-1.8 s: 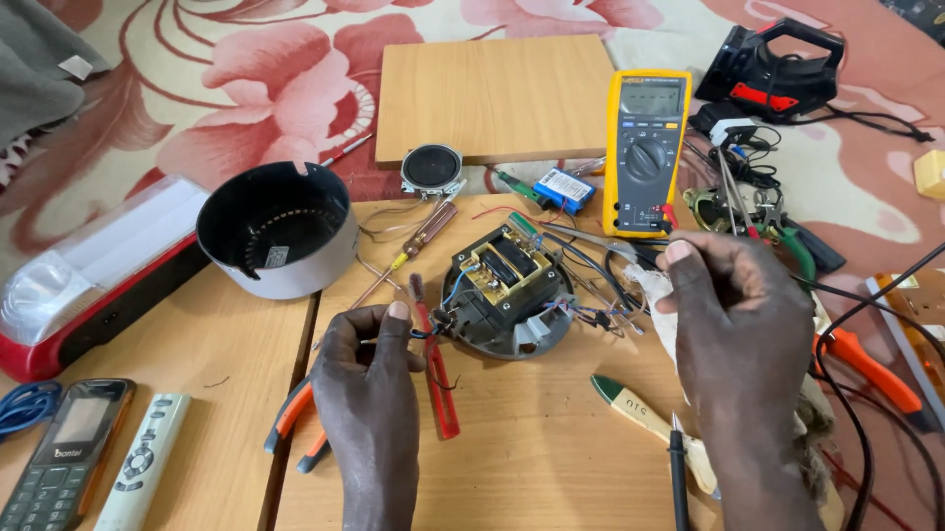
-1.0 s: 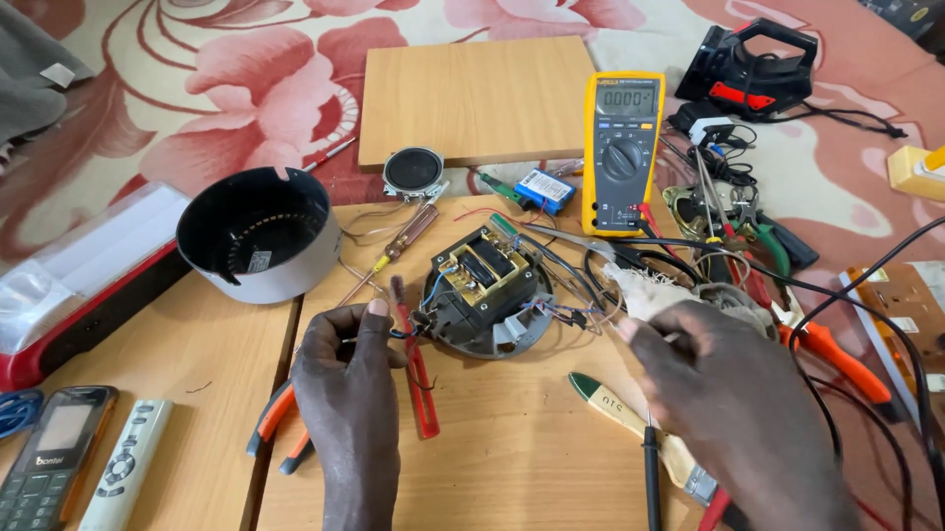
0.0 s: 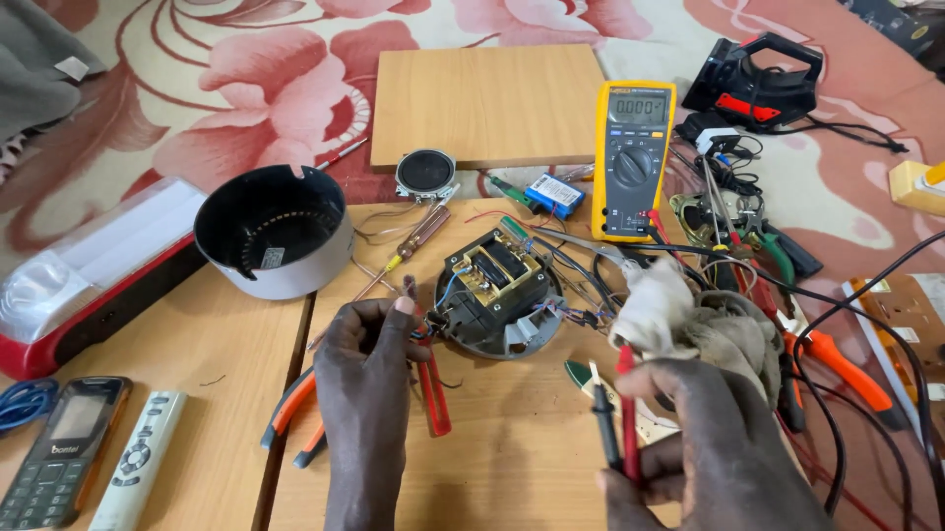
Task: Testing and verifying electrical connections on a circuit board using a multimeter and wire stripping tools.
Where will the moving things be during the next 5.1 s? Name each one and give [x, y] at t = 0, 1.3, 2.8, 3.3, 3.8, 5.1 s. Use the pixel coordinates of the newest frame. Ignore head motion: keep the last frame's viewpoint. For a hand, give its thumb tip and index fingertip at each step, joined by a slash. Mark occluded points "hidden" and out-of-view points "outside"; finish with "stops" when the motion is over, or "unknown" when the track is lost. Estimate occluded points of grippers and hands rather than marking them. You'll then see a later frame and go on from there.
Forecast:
red multimeter probe: [628, 413] [761, 314] [470, 312] [470, 315] [451, 323] [455, 333]
black multimeter probe: [607, 429] [738, 319] [455, 314] [455, 312] [444, 325] [454, 343]
white cloth rag: [691, 332] [719, 330] [812, 327] stops
right hand: [618, 495]/[640, 386] [737, 344]/[795, 319] [468, 348]/[475, 301] [468, 342]/[479, 313] [457, 351]/[459, 328] [678, 248]/[683, 246]

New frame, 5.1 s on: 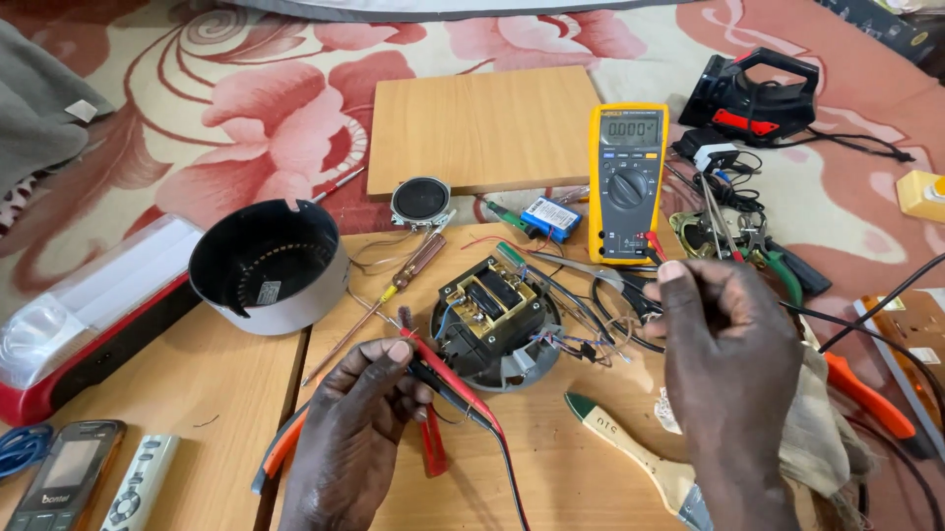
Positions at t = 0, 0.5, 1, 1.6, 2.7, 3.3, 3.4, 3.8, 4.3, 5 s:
red multimeter probe: [444, 372] [445, 374] [447, 375] [446, 374] [448, 371] [476, 362] [492, 356] [464, 374] [434, 389] [463, 358]
black multimeter probe: [440, 386] [440, 387] [441, 388] [441, 387] [444, 386] [464, 378] [467, 392] [456, 379] [473, 355] [444, 375]
left hand: [394, 358]/[403, 350] [393, 356]/[405, 351] [392, 355]/[404, 350] [393, 354]/[404, 348] [391, 353]/[403, 346] [376, 354]/[394, 342] [371, 353]/[388, 341] [370, 356]/[386, 341] [369, 355]/[384, 344] [375, 354]/[393, 348]
right hand: [669, 278]/[676, 276] [589, 227]/[644, 163] [597, 224]/[649, 160] [591, 225]/[646, 159] [617, 299]/[622, 284] [500, 408]/[492, 388] [525, 412]/[501, 386] [490, 416]/[486, 396] [458, 428]/[460, 400] [487, 398]/[474, 381]

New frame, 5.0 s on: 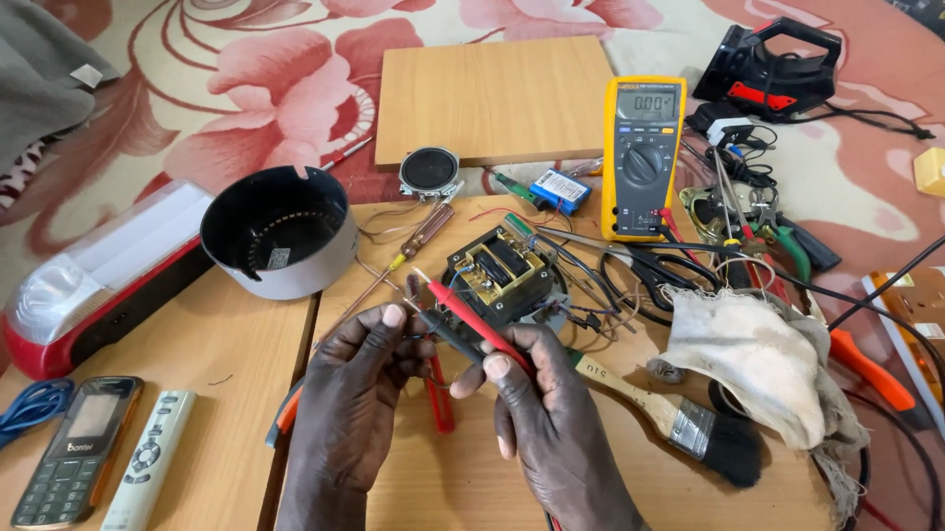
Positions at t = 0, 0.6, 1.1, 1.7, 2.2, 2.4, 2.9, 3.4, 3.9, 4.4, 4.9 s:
red multimeter probe: [475, 323] [480, 316] [516, 365] [516, 368] [485, 382] [483, 385] [486, 379] [480, 389] stops
black multimeter probe: [456, 339] [437, 350] [439, 349] [441, 351] [442, 352] [443, 353] [447, 344] stops
left hand: [389, 319]/[406, 313] [377, 315]/[390, 307] [380, 315]/[394, 313] [383, 314]/[399, 311] [390, 314]/[403, 310] [393, 316]/[405, 312] [393, 304]/[409, 304] stops
right hand: [498, 361]/[485, 347] [503, 359]/[494, 323] [552, 379]/[525, 358] [558, 380]/[529, 362] [525, 391]/[500, 374] [522, 395]/[499, 377] [524, 388]/[501, 370] [515, 395]/[492, 381] [517, 398]/[495, 389] [516, 399]/[495, 392] [519, 387]/[495, 385]

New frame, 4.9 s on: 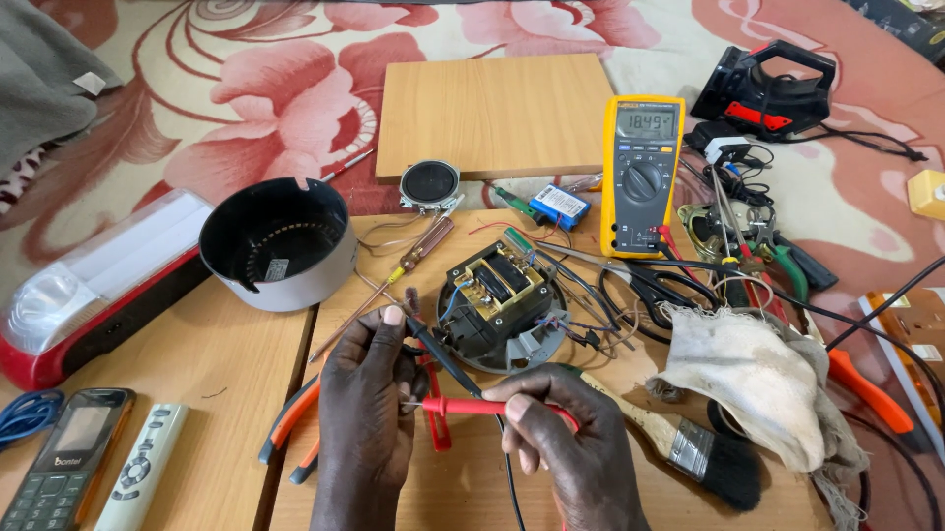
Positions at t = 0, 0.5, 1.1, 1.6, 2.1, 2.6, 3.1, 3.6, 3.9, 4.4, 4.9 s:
red multimeter probe: [477, 407] [529, 353] [522, 409] [505, 416] [510, 418] [507, 417] [515, 419] [528, 390] hidden hidden hidden
left hand: [390, 316]/[403, 317] [389, 318]/[402, 315] [393, 317]/[407, 321] [398, 318]/[414, 320] [412, 320]/[425, 323] [414, 319]/[427, 323] [407, 316]/[421, 322] [402, 317]/[415, 322] stops
right hand: [518, 406]/[493, 403] [561, 400]/[528, 352] [511, 422]/[496, 381] [472, 418]/[477, 373] [466, 407]/[465, 362] [461, 403]/[461, 391] [467, 403]/[463, 387] [491, 377]/[483, 363] stops

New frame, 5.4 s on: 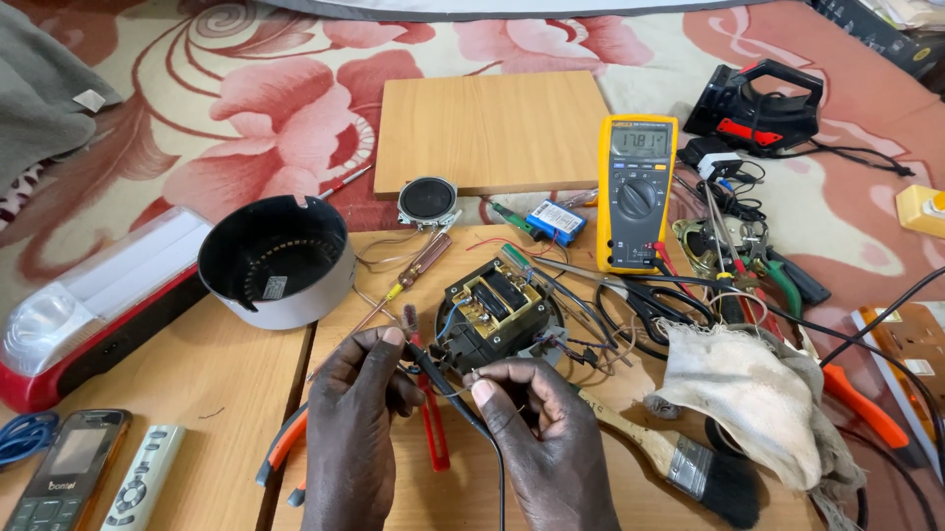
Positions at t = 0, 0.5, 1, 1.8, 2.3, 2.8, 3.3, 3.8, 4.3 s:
right hand: [481, 397]/[479, 384] [482, 398]/[479, 385] [481, 397]/[478, 384] [480, 397]/[477, 384] [482, 398]/[479, 385] [481, 398]/[478, 385] [481, 397]/[478, 385] [479, 397]/[476, 385] [456, 421]/[451, 374]

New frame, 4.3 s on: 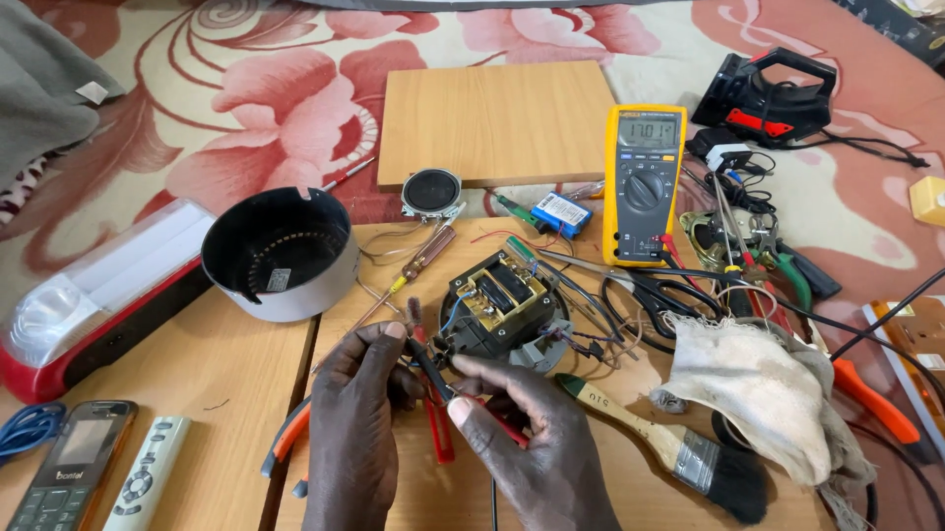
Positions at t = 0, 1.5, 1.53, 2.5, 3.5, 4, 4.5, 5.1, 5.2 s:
red multimeter probe: [505, 428] [516, 404] [516, 404] [523, 401] [531, 405] [521, 419] [516, 378] [443, 339] [443, 336]
black multimeter probe: [436, 378] [472, 382] [472, 382] [479, 376] [488, 395] [349, 444] [487, 441] [427, 406] [429, 403]
left hand: [394, 332]/[404, 338] [384, 331]/[391, 322] [384, 331]/[392, 322] [364, 314]/[391, 320] [457, 400]/[477, 346] [384, 365]/[372, 331] [510, 409]/[501, 368] [451, 362]/[437, 347] [449, 360]/[437, 343]
right hand: [460, 413]/[455, 366] [493, 413]/[485, 391] [494, 413]/[485, 391] [497, 406]/[489, 380] [502, 407]/[485, 382] [536, 385]/[508, 365] [545, 369]/[524, 358] [633, 316]/[641, 301] [650, 294]/[653, 284]

